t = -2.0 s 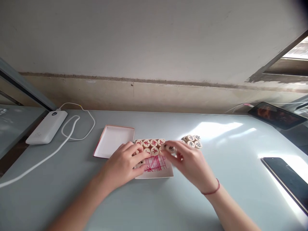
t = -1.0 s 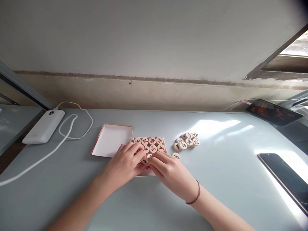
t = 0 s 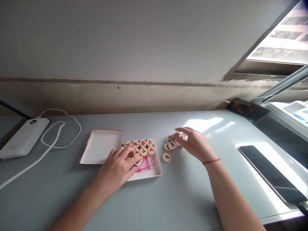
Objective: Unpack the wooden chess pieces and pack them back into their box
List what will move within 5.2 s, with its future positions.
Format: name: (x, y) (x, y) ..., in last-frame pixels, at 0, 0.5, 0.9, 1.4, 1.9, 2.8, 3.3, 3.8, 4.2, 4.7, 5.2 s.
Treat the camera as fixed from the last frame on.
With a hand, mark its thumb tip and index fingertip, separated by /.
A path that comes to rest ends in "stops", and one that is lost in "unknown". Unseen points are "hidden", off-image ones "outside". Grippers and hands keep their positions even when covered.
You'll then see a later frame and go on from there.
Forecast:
wooden chess pieces with black characters: (171, 145) (167, 147) (154, 161) (148, 161) (149, 163) (138, 160) stops
wooden chess pieces with black characters: hidden hidden hidden hidden hidden (166, 158) (158, 157) (145, 160) stops
wooden chess pieces with black characters: hidden hidden hidden hidden hidden hidden (171, 141) (171, 141) (171, 140) (156, 159) (154, 160)
left hand: (132, 161)/(141, 159) (132, 162)/(140, 160) (136, 164)/(142, 158) (139, 164)/(141, 163) (139, 164)/(141, 164) (139, 165)/(146, 164) (138, 163)/(142, 158) (133, 162)/(136, 165) (133, 161)/(136, 165) (140, 164)/(149, 162) (136, 162)/(140, 159)
right hand: (175, 135)/(174, 133) (172, 148)/(161, 148) (152, 164)/(148, 162) (155, 164)/(143, 160) (151, 165)/(149, 166) (172, 145)/(166, 138) (158, 160)/(154, 157) (152, 161)/(150, 161) (175, 143)/(167, 140) (159, 164)/(151, 159) (157, 162)/(152, 160)

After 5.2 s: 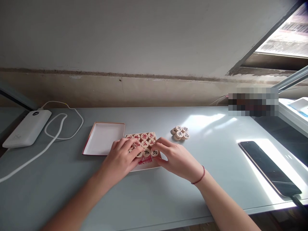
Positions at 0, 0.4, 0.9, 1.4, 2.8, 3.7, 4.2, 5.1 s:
wooden chess pieces with black characters: (180, 134) (180, 134) (180, 132) (165, 136) (137, 165) (131, 166) hidden hidden
wooden chess pieces with black characters: hidden hidden hidden hidden (180, 138) (181, 136) (161, 145) (148, 158)
left hand: (137, 154)/(142, 151) (136, 155)/(142, 142) (136, 156)/(142, 143) (134, 179)/(137, 170) (124, 177)/(131, 180) (127, 167)/(128, 172) (145, 160)/(149, 145) (140, 170)/(139, 169)
right hand: (157, 154)/(152, 152) (160, 149)/(156, 143) (177, 132)/(174, 132) (165, 137)/(162, 135) (133, 170)/(139, 166) (180, 141)/(173, 132) (160, 148)/(155, 144) (147, 160)/(145, 154)

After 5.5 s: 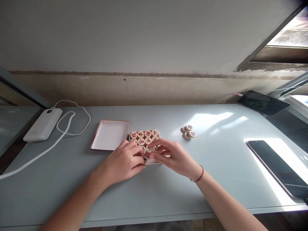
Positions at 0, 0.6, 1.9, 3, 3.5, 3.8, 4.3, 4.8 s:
white cardboard chess box tray: (146, 148) (146, 148) (145, 142) stops
wooden chess pieces with black characters: (149, 154) (142, 159) (143, 152) hidden (142, 152) stops
wooden chess pieces with black characters: (188, 128) (188, 128) (157, 140) (160, 146) (149, 152) (150, 153) hidden hidden
wooden chess pieces with black characters: (191, 134) (191, 134) (191, 134) (191, 134) (191, 134) (191, 134) (190, 135) (159, 147)
left hand: (144, 163)/(142, 167) (141, 163)/(139, 159) (149, 153)/(151, 137) (151, 156)/(154, 151) (149, 155)/(148, 147) (148, 155)/(154, 149) (149, 153)/(155, 146) (154, 151)/(157, 145)
right hand: (151, 154)/(149, 150) (143, 163)/(143, 165) (158, 142)/(155, 137) (157, 145)/(155, 145) (147, 160)/(149, 155) (176, 132)/(176, 128) (186, 135)/(182, 135) (155, 150)/(151, 146)

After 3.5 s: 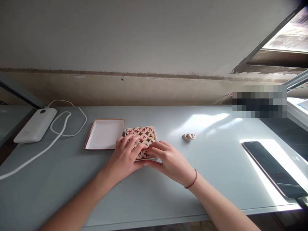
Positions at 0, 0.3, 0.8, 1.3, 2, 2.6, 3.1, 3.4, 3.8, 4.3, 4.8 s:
orange printed chess box lid: (105, 134) (105, 134) (105, 134) (105, 134) (105, 134) (106, 133) (109, 121) (145, 131) (142, 135) (141, 143) (142, 134)
wooden chess pieces with black characters: (191, 137) (191, 137) (187, 136) (157, 149) (160, 150) (156, 152) (155, 152) hidden hidden hidden hidden
left hand: (146, 157)/(145, 149) (145, 157)/(152, 150) (146, 155)/(153, 148) (152, 153)/(155, 147) (152, 153)/(152, 154) (125, 136)/(120, 133) (109, 128)/(110, 131) (114, 136)/(122, 134) (127, 136)/(126, 128) (129, 149)/(127, 136) (127, 138)/(127, 129)
right hand: (145, 162)/(146, 157) (174, 134)/(174, 130) (184, 137)/(179, 136) (152, 153)/(148, 147) (161, 153)/(153, 148) (154, 157)/(150, 151) (157, 146)/(153, 140) (156, 144)/(156, 127) (157, 137)/(157, 124) (153, 151)/(152, 132) (154, 143)/(154, 129)

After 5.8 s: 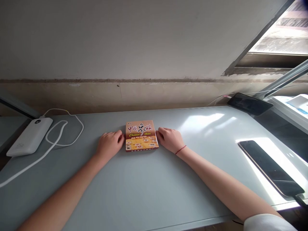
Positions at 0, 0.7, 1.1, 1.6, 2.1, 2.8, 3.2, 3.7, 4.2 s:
orange printed chess box lid: (141, 135) (141, 135) (141, 135) (141, 135) (141, 135) (141, 135) (141, 136) (134, 130) (116, 129)
left hand: (120, 136)/(119, 142) (120, 137)/(119, 142) (120, 138)/(119, 142) (120, 137)/(119, 142) (120, 137)/(119, 142) (120, 137)/(119, 142) (128, 139)/(131, 137) (134, 144)/(127, 128) (118, 144)/(113, 132)
right hand: (158, 132)/(161, 138) (158, 134)/(162, 140) (158, 134)/(162, 140) (158, 134)/(162, 140) (158, 134)/(162, 140) (158, 134)/(161, 140) (156, 132)/(151, 135) (155, 131)/(151, 128) (156, 132)/(153, 134)

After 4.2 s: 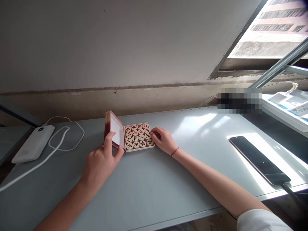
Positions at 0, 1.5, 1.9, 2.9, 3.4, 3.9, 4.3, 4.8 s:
white cardboard chess box tray: (139, 137) (138, 143) (137, 144) stops
orange printed chess box lid: (115, 132) (104, 147) stops
wooden chess piece with red character: (128, 129) (128, 129) (128, 129) (127, 135) (144, 139) (155, 125) (153, 123) (152, 122)
left hand: (117, 145)/(113, 135) (121, 143)/(124, 137) (120, 143)/(124, 136) (127, 134)/(125, 136) (147, 142)/(144, 142) (121, 133)/(123, 132) (122, 132)/(125, 134) (122, 131)/(123, 133)
right hand: (152, 133)/(150, 135) (153, 142)/(150, 141) (153, 142)/(153, 143) (152, 143)/(150, 143) (145, 148)/(141, 143) (156, 128)/(154, 126) (156, 129)/(152, 124) (155, 129)/(152, 121)

